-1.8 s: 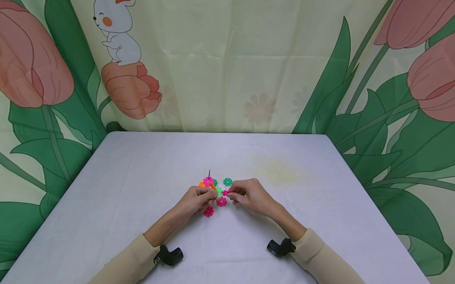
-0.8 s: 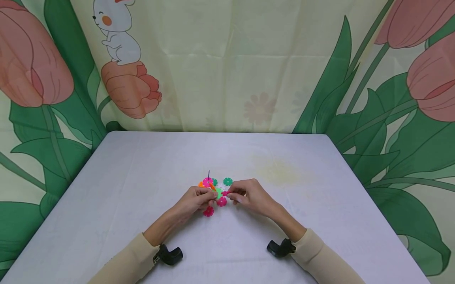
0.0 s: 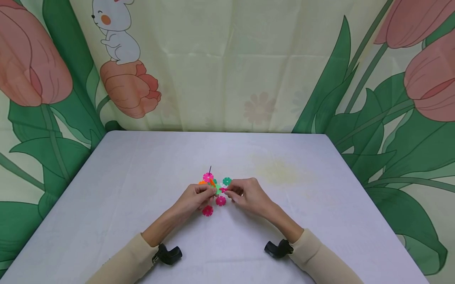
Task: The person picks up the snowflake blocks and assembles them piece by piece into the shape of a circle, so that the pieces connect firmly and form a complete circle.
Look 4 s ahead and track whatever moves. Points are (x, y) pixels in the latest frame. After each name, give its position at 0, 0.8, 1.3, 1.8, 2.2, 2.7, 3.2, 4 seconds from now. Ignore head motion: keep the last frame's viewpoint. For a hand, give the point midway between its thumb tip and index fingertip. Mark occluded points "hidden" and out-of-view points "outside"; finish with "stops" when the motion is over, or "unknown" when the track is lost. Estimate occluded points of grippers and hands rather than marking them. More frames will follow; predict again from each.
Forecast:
pink snowflake block: (220, 201) (220, 201) (222, 202) (225, 202) (227, 202) (227, 193) (228, 191) (225, 195)
right hand: (228, 197) (224, 201) (223, 204) (228, 206) (230, 208) (232, 199) (232, 196) (230, 201)

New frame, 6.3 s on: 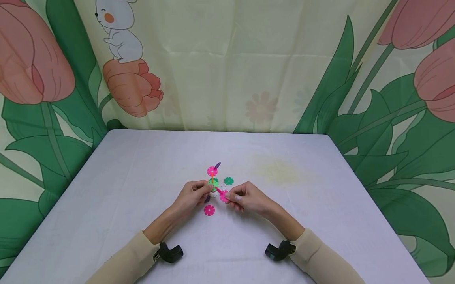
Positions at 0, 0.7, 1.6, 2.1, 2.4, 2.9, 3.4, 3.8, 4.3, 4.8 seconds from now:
multicolored snowflake block chain: (213, 179) (213, 176) (202, 166) (202, 167) (202, 167) (204, 169) (204, 170) (205, 172) stops
magenta snowflake block: (219, 191) (218, 185) (205, 173) (206, 173) (207, 174) (208, 175) (209, 176) (210, 178) stops
pink snowflake block: (225, 196) (222, 190) (210, 179) (211, 180) (212, 180) (213, 181) (214, 182) (215, 184) (217, 186) (218, 187)
magenta snowflake block: (209, 210) (209, 210) (209, 210) (209, 210) (210, 211) (217, 212) (220, 207) (226, 190) stops
right hand: (229, 203) (227, 198) (218, 203) (211, 212) (211, 213) (223, 216) (226, 214) (231, 196) stops

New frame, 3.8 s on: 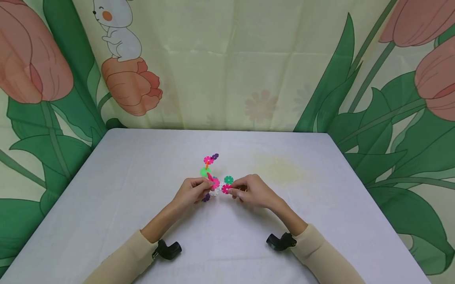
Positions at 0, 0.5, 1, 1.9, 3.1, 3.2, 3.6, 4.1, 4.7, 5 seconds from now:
right hand: (231, 195) (231, 193) (230, 193) (228, 192) (227, 191) (227, 191) (227, 193) (231, 190) (230, 181) (230, 182)

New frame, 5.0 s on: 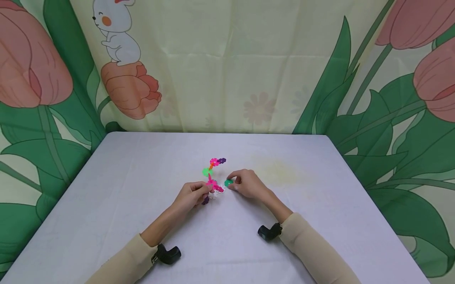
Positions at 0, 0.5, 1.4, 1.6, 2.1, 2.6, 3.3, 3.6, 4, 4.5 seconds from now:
teal snowflake block: (229, 183) (232, 185) (231, 190) (229, 191) (229, 191) (228, 190) (227, 190) (227, 190) (226, 194) (225, 195)
right hand: (229, 184) (236, 186) (235, 194) (235, 196) (233, 195) (232, 194) (232, 193) (231, 195) (230, 199) (230, 200)

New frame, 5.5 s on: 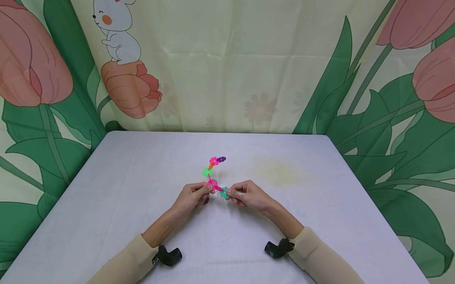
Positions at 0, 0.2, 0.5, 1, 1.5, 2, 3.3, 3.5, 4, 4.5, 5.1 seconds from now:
magenta snowflake block: (210, 178) (210, 178) (213, 177) (214, 174) (212, 173) (212, 171) stops
pink snowflake block: (212, 185) (212, 185) (213, 184) (214, 181) (212, 181) (210, 178) stops
teal snowflake block: (225, 193) (225, 194) (224, 195) (222, 193) (221, 193) (219, 191) stops
left hand: (213, 193) (213, 192) (214, 191) (217, 194) (221, 200) (219, 198) stops
right hand: (229, 197) (229, 198) (228, 201) (227, 200) (225, 200) (224, 198) (222, 190) (223, 191) (229, 194) stops

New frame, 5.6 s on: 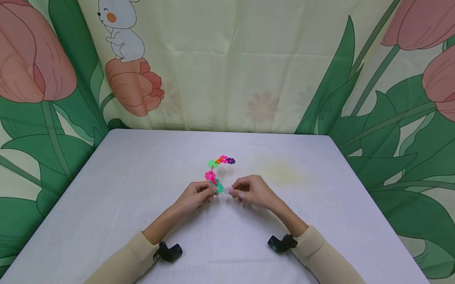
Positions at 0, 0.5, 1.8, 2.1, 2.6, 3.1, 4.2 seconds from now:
right hand: (232, 195) (232, 195) (230, 194) (230, 194) (230, 195) (228, 195) (224, 191)

